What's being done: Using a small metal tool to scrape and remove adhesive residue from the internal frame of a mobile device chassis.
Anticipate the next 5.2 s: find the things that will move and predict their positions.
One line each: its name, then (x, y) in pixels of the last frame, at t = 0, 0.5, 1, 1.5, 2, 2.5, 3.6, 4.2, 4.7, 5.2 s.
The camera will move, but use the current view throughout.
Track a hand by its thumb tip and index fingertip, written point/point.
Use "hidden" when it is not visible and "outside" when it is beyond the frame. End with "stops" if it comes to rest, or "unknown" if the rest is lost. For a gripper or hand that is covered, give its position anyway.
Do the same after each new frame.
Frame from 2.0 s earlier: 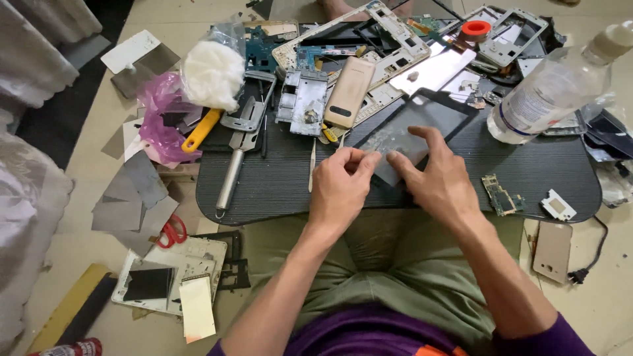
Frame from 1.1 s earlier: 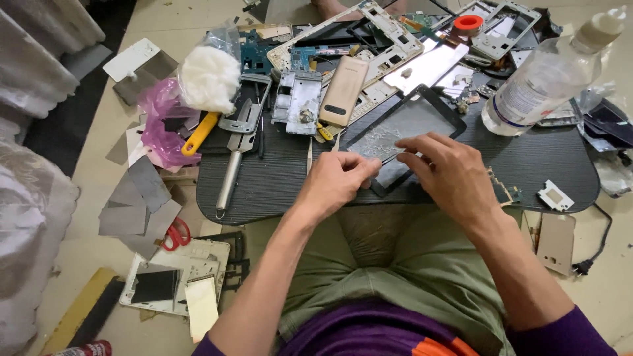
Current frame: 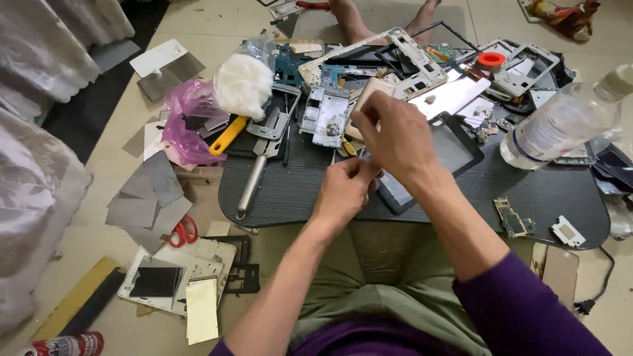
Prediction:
black-bordered tablet glass panel: (427, 161) (427, 161) (426, 165) (426, 174) (430, 176) (432, 173) (427, 170) (429, 167) (425, 164) (426, 161)
small pointed metal tweezers: hidden hidden (370, 185) (373, 202) hidden hidden (405, 179) (402, 178) stops
left hand: (378, 161)/(380, 181) (381, 170)/(383, 189) (389, 180)/(386, 186) (395, 208)/(380, 211) (401, 193)/(394, 205) (401, 191)/(397, 195) (401, 184)/(391, 200) (400, 185)/(389, 190) (397, 181)/(385, 188) (400, 176)/(386, 181)
right hand: (360, 113)/(366, 119) (379, 119)/(372, 109) (417, 194)/(424, 184) (401, 222)/(428, 195) (403, 216)/(424, 194) (414, 184)/(450, 141) (407, 191)/(418, 158) (404, 190)/(412, 159) (396, 189)/(405, 162) (412, 188)/(413, 160)

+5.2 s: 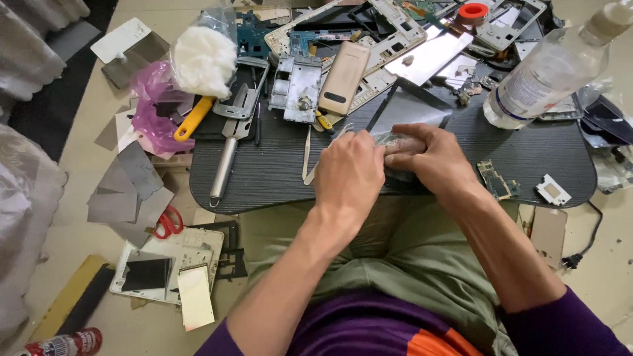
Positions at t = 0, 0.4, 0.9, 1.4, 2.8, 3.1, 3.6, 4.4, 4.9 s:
black-bordered tablet glass panel: (408, 130) (406, 134) (409, 145) (408, 145) (409, 142) stops
left hand: (379, 149)/(366, 156) (374, 159)/(367, 157) (377, 168)/(366, 165) (379, 162)/(366, 162) (382, 162)/(370, 161) (383, 161)/(370, 160) (382, 163)/(368, 164) (374, 159)/(363, 165) (376, 158)/(363, 160)
right hand: (394, 161)/(394, 129) (391, 151)/(427, 114) (412, 129)/(432, 102) (407, 130)/(429, 105) (396, 161)/(409, 120) (395, 161)/(409, 120) (397, 158)/(411, 119) (397, 156)/(413, 115) (388, 172)/(413, 118)

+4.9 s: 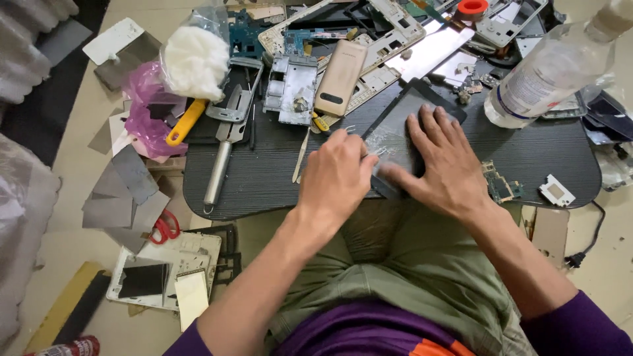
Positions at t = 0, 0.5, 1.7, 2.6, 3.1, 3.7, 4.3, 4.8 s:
black-bordered tablet glass panel: (408, 137) (408, 140) (410, 122) (410, 124) (406, 130) (402, 138) stops
small pointed metal tweezers: (377, 152) hidden (347, 149) (363, 145) (360, 143) (377, 161) (377, 155) (377, 152)
left hand: (372, 159)/(360, 161) (383, 160)/(351, 154) (374, 143)/(362, 152) (366, 149)/(363, 154) (373, 151)/(361, 142) (380, 167)/(369, 175) (378, 161)/(366, 164) (377, 161)/(366, 162)
right hand: (385, 172)/(410, 117) (382, 187)/(415, 120) (395, 170)/(415, 109) (388, 166)/(407, 110) (388, 176)/(406, 118) (384, 168)/(398, 124) (384, 168)/(397, 126) (372, 169)/(389, 130)

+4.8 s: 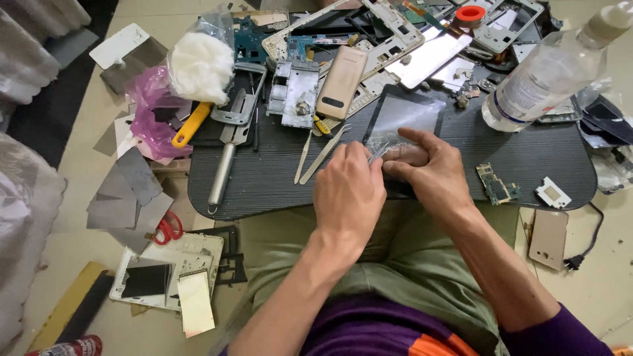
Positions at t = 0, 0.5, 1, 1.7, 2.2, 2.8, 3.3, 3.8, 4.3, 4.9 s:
right hand: (373, 170)/(389, 132) (371, 169)/(387, 133) (375, 165)/(394, 129) (406, 129)/(421, 104) (405, 128)/(417, 103) (394, 171)/(409, 116) stops

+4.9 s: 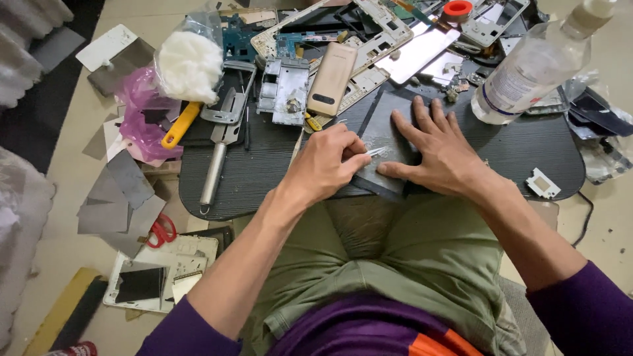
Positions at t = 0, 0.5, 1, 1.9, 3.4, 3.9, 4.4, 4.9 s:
left hand: (364, 159)/(361, 158) (370, 158)/(363, 157) (374, 161)/(365, 162) (374, 161)/(369, 163) (374, 155)/(368, 163) (370, 153)/(370, 163) (384, 156)/(374, 153) (383, 159)/(376, 158)

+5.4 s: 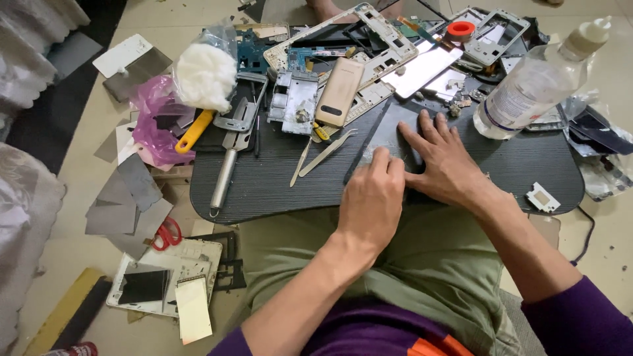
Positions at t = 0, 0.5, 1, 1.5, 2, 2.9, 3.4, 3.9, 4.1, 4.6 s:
left hand: (393, 174)/(394, 170) (385, 166)/(374, 174) (371, 165)/(366, 163) (371, 157)/(375, 154) (368, 163)/(373, 162) (377, 166)/(379, 167) (373, 174)/(374, 164) (375, 170)/(374, 170) stops
right hand: (394, 178)/(402, 123) (386, 180)/(402, 124) (385, 178)/(400, 123) (386, 181)/(400, 125) (386, 182)/(399, 127) (389, 180)/(399, 125) (384, 173)/(407, 137) (395, 172)/(405, 162) (395, 169)/(404, 161) (395, 164)/(402, 160)

